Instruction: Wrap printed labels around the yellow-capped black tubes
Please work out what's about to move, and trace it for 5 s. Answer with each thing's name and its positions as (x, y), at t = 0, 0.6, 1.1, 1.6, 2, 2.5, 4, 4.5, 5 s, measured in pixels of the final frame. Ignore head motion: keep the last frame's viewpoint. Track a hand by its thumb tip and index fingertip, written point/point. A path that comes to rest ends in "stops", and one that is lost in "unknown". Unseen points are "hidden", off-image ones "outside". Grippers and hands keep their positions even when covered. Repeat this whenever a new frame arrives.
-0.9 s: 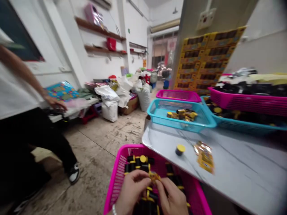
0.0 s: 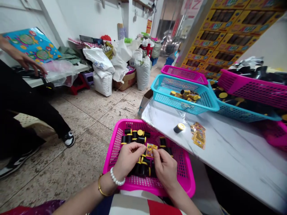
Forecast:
yellow printed label: (152, 150) (144, 151) (141, 143) (138, 137) (143, 138) (141, 140) (145, 141) (148, 149) (149, 150)
yellow-capped black tube: (179, 128) (179, 128) (169, 132) (159, 136) (152, 139) (150, 141) (148, 142) (151, 149) (151, 151)
right hand: (155, 151)/(154, 159) (156, 149)/(155, 150) unknown

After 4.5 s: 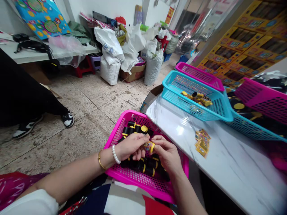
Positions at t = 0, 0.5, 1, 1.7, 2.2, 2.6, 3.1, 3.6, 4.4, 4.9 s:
yellow printed label: (148, 146) (149, 148) (211, 95) hidden hidden hidden hidden hidden hidden hidden
yellow-capped black tube: (150, 147) (150, 148) (208, 97) hidden hidden hidden hidden hidden hidden hidden
yellow printed label: hidden hidden hidden (200, 142) (186, 137) (182, 138) (183, 142) stops
yellow printed label: hidden hidden hidden hidden hidden hidden hidden hidden (154, 141) (148, 143)
left hand: (151, 136)/(148, 147) (152, 140)/(149, 146) (158, 162)/(154, 166) (157, 156)/(154, 162) (156, 151)/(153, 158) (155, 150)/(153, 157) (154, 150)/(152, 156) (155, 150)/(152, 156) (155, 149)/(153, 145) unknown
right hand: (154, 145)/(152, 142) (152, 150)/(151, 143) (219, 103)/(225, 94) (211, 140)/(208, 140) (196, 139)/(195, 136) (189, 142)/(186, 142) (199, 140)/(196, 139) (192, 134)/(189, 134) (152, 145)/(157, 150) unknown

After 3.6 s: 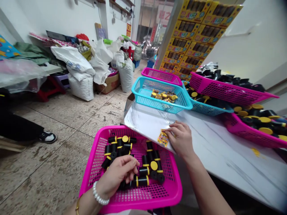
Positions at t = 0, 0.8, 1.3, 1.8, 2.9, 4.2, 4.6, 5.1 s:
yellow printed label: hidden (135, 150) (130, 155) (125, 159) (125, 157) (117, 148) (118, 150) (120, 151)
left hand: (138, 160)/(138, 166) (136, 160)/(136, 155) unknown
right hand: (167, 130)/(166, 131) (133, 155)/(140, 158) unknown

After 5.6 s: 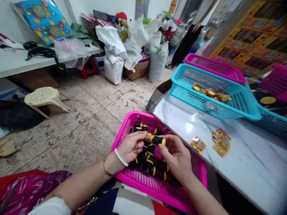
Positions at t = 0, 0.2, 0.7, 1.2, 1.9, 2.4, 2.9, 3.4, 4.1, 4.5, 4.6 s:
yellow printed label: (149, 138) (149, 139) (147, 145) (151, 141) (154, 148) (224, 92) hidden hidden hidden hidden hidden
yellow-capped black tube: (158, 141) (156, 141) (152, 146) (152, 141) (156, 149) (226, 93) hidden hidden hidden hidden hidden
yellow printed label: hidden hidden hidden hidden hidden hidden (197, 142) (160, 152) (178, 141) (203, 141) (197, 148)
yellow printed label: hidden hidden hidden hidden hidden hidden hidden hidden (175, 144) (187, 126) (186, 126)
left hand: (148, 134)/(146, 134) (148, 135)/(146, 136) (153, 145)/(152, 143) (155, 145)/(154, 139) (157, 140)/(155, 148) (173, 174)/(167, 172) (168, 157)/(163, 161) (164, 153)/(156, 158) (176, 146)/(173, 147) (184, 125)/(181, 121) (181, 131)/(178, 130)
right hand: (160, 144)/(161, 138) (157, 146)/(158, 138) (156, 150)/(155, 142) (155, 148)/(156, 142) (160, 149)/(159, 147) (221, 98)/(226, 91) (199, 145)/(198, 148) (165, 150)/(164, 149) (180, 138)/(177, 144) (206, 138)/(204, 140) (200, 145)/(198, 148)

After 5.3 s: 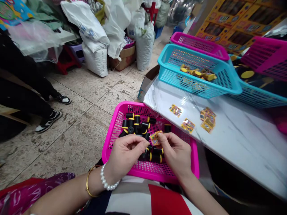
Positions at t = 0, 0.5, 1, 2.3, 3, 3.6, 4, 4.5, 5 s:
yellow printed label: (156, 138) (156, 140) (151, 139) (140, 132) (141, 130) (142, 130) (142, 133) stops
yellow-capped black tube: hidden hidden hidden hidden (153, 129) (153, 130) (152, 135) (151, 132) (146, 132)
left hand: (148, 142)/(149, 147) (149, 139)/(150, 144) (147, 139)/(145, 140) (139, 130)/(135, 133) (141, 129)/(140, 130) (141, 128)/(140, 129) (140, 128)/(138, 131) (140, 129)/(139, 127) (155, 139)/(152, 133)
right hand: (159, 136)/(157, 141) (159, 137)/(158, 142) (151, 142)/(150, 143) (149, 128)/(147, 124) (155, 134)/(152, 124) (154, 133)/(150, 127) (154, 139)/(152, 135) (153, 137)/(151, 129) (153, 142)/(149, 135)

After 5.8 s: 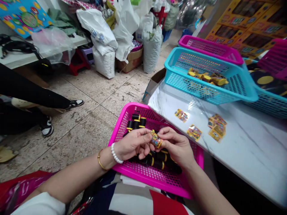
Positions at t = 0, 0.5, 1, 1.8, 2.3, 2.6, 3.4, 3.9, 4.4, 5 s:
yellow printed label: (156, 140) (218, 86) hidden hidden hidden hidden hidden hidden hidden hidden
yellow printed label: (181, 115) (181, 115) (179, 114) (151, 137) (153, 139) (152, 140) (143, 135) (141, 133) (147, 135) (148, 134)
yellow-capped black tube: (157, 141) (219, 86) hidden hidden hidden hidden hidden hidden hidden hidden
left hand: (154, 135)/(153, 138) (159, 139)/(159, 141) (153, 138)/(151, 141) (153, 137)/(151, 137) (147, 135)/(148, 141) (147, 134)/(147, 138) (144, 132)/(141, 134) (142, 130)/(139, 133) (147, 132)/(146, 133) (147, 132)/(147, 132)
right hand: (160, 142)/(159, 139) (212, 98)/(219, 80) (182, 115)/(182, 118) (156, 138)/(157, 137) (155, 133)/(157, 141) (157, 135)/(158, 143) (145, 157)/(143, 148) (151, 154)/(146, 139) (162, 140)/(160, 131) (159, 139)/(162, 135)

